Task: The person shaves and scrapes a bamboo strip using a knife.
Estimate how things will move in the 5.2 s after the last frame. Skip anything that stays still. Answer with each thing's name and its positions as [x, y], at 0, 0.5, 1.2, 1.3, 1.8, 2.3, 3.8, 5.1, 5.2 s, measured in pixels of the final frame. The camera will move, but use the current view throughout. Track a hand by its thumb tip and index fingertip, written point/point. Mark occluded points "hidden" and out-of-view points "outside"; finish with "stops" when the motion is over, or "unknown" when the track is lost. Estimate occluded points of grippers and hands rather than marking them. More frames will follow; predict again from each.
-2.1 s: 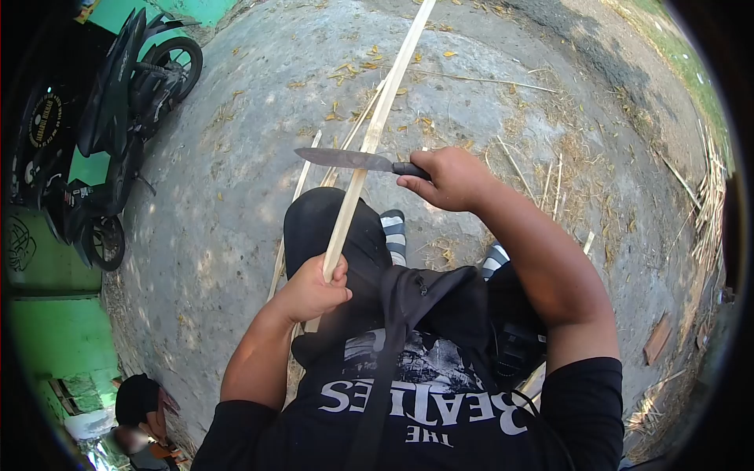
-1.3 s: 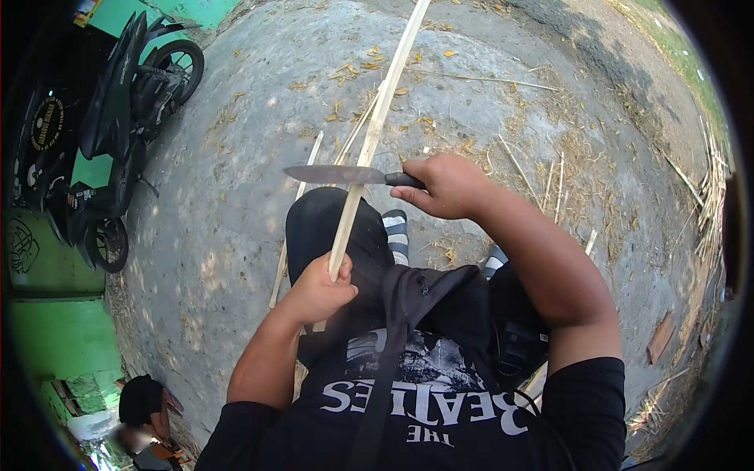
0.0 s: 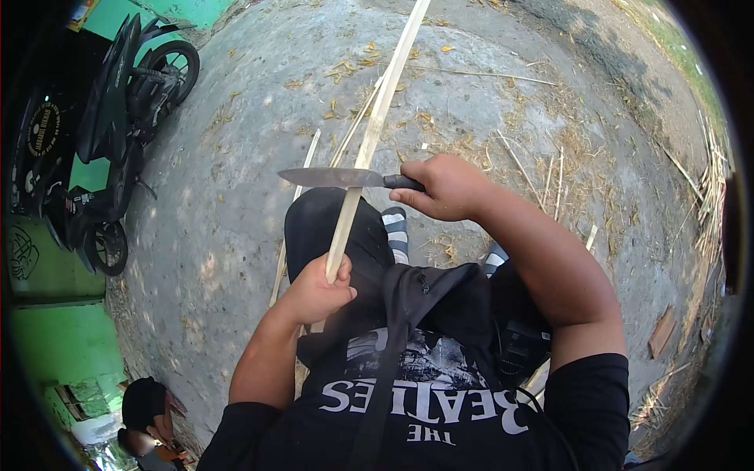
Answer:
knife with black handle: [351, 178] [356, 184] [345, 195] [355, 178] [345, 196] [365, 161] [381, 141] [352, 184] [346, 194]
long flat bamboo strip: [372, 135] [365, 140] [360, 138] [363, 137] [369, 137] [372, 139] [382, 124] stops
right hand: [395, 198]/[418, 187] [398, 194]/[418, 181] [390, 204]/[412, 189] [396, 189]/[419, 177] [391, 203]/[410, 188] [406, 176]/[428, 166] [416, 159]/[437, 154] [392, 198]/[412, 183] [394, 202]/[414, 186]

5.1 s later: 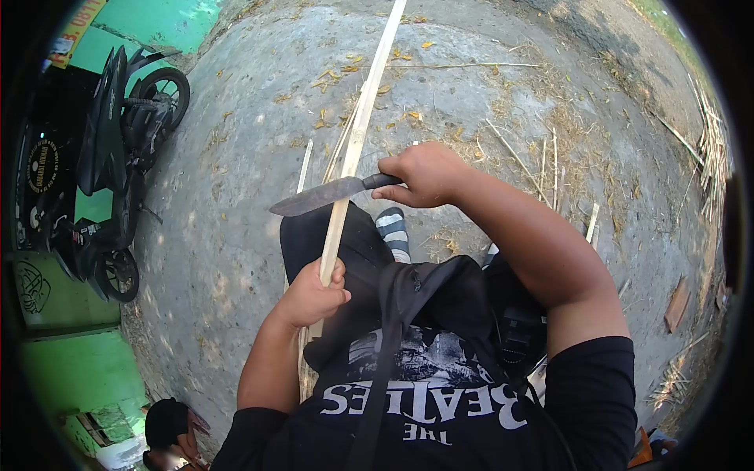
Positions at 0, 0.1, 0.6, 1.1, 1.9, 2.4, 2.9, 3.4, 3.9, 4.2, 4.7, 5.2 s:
knife with black handle: [337, 190] [332, 200] [335, 185] [349, 145] [337, 169] [330, 183] [335, 164] [331, 186] [356, 114] [334, 176] [357, 131] [400, 63]
long flat bamboo strip: [359, 127] [357, 129] [343, 127] [344, 120] [339, 120] [356, 122] [360, 123] [350, 129] [345, 132] [336, 127] [358, 122] [357, 120]
left hand: [347, 297]/[333, 281] [349, 296]/[335, 280] [347, 293]/[333, 276] [357, 268]/[341, 250] [371, 283]/[347, 263] [381, 290]/[361, 269] [375, 291]/[356, 267] [375, 285]/[353, 262] [378, 295]/[357, 270] [370, 292]/[350, 268] [372, 311]/[349, 286] [357, 307]/[337, 297]
right hand: [376, 198]/[396, 182] [378, 202]/[397, 184] [381, 193]/[401, 175] [394, 163]/[416, 150] [386, 181]/[405, 161] [379, 189]/[405, 168] [385, 175]/[408, 156] [382, 194]/[403, 173] [397, 139]/[422, 133] [383, 180]/[405, 162] [399, 149]/[419, 139] [422, 101]/[436, 115]

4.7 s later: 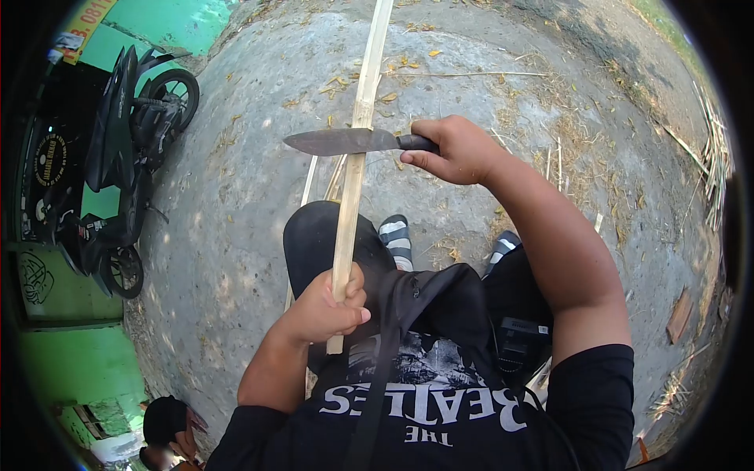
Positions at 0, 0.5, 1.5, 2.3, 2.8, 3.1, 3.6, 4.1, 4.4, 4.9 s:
knife with black handle: [360, 140] [404, 73] [437, 51] [455, 30] [418, 55] [381, 100] [354, 170] [366, 115] [333, 174] [352, 165]
long flat bamboo strip: [360, 132] [359, 130] [353, 120] [377, 38] [388, 103] [350, 150] [294, 188] [307, 186] [325, 195] [336, 203]
left hand: [369, 315]/[348, 291] [355, 311]/[337, 301] [351, 296]/[333, 284] [465, 208]/[442, 172] [249, 150]/[203, 104] [238, 187]/[225, 135] [245, 207]/[227, 205] [277, 277]/[292, 297] [291, 281]/[310, 305] [312, 278]/[314, 296]
right hand: [400, 158]/[421, 148] [425, 112]/[438, 125] [442, 97]/[448, 118] [409, 129]/[434, 125] [428, 136]/[439, 129] [409, 178]/[420, 165] [418, 180]/[423, 166] [405, 158]/[420, 141] [383, 195]/[394, 178] [389, 179]/[408, 173]

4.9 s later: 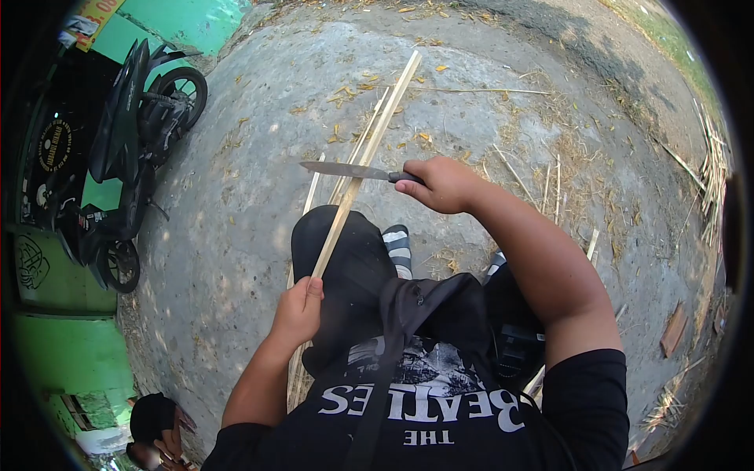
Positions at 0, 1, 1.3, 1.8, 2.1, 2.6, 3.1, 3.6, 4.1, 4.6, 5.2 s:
knife with black handle: [362, 172] [360, 171] [345, 201] [360, 188] [358, 186] [349, 188] [363, 163] [355, 182] [346, 199] [352, 181] [363, 181]
right hand: [397, 187]/[415, 183] [392, 188]/[414, 184] [384, 212]/[406, 203] [395, 195]/[415, 187] [395, 195]/[414, 187] [388, 205]/[408, 196] [395, 180]/[419, 180] [389, 200]/[410, 194] [385, 208]/[404, 200] [386, 198]/[404, 192] [397, 191]/[417, 184]

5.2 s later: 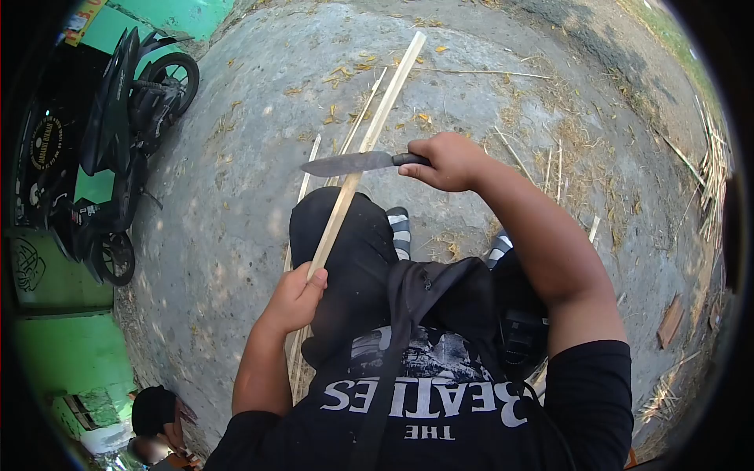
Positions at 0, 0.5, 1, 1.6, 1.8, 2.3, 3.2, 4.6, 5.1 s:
knife with black handle: [365, 161] [359, 159] [348, 186] [361, 160] [342, 193] [372, 159] [403, 88] [354, 161] [402, 105]
long flat bamboo strip: [343, 203] [339, 198] [338, 201] [343, 201] [338, 203] [343, 200] [348, 190] stops
left hand: [322, 270]/[320, 289] [319, 269]/[318, 286] [318, 268]/[319, 288] [323, 269]/[318, 287] [321, 269]/[320, 287] [323, 270]/[321, 287] [320, 283]/[322, 302] [331, 268]/[330, 284] [316, 286]/[320, 303]
right hand: [401, 171]/[422, 164] [398, 176]/[417, 170] [391, 191]/[411, 178] [393, 173]/[416, 171] [383, 200]/[407, 189] [403, 163]/[424, 159] [430, 124]/[448, 135] [399, 167]/[421, 164] [434, 123]/[458, 131]

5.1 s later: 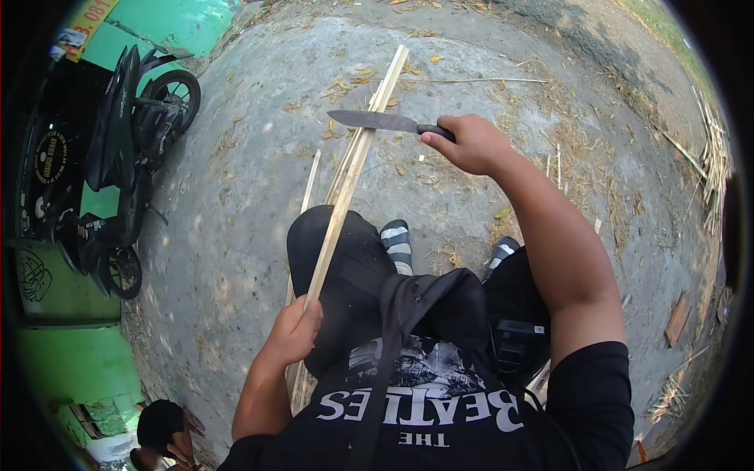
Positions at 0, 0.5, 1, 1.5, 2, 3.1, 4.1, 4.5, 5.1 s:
knife with black handle: [391, 122] [380, 129] [391, 113] [381, 127] [378, 126] [433, 61] [472, 44] [420, 57] [365, 131]
long flat bamboo strip: [342, 206] [345, 208] [343, 207] [352, 202] [355, 201] [379, 209] [364, 198] [340, 155] [361, 156]
left hand: [314, 301]/[318, 317] [318, 312]/[320, 327] [314, 316]/[316, 330] [318, 312]/[320, 328] [319, 314]/[319, 327] [324, 318]/[322, 334] [322, 311]/[327, 329] [317, 244]/[329, 271] [341, 199]/[352, 232]
right hand: [423, 139]/[449, 144] [412, 150]/[435, 152] [423, 138]/[441, 147] [419, 148]/[441, 147] [420, 146]/[442, 146] [431, 134]/[442, 127] [448, 93]/[453, 97] [442, 106]/[448, 104] [408, 151]/[420, 141]

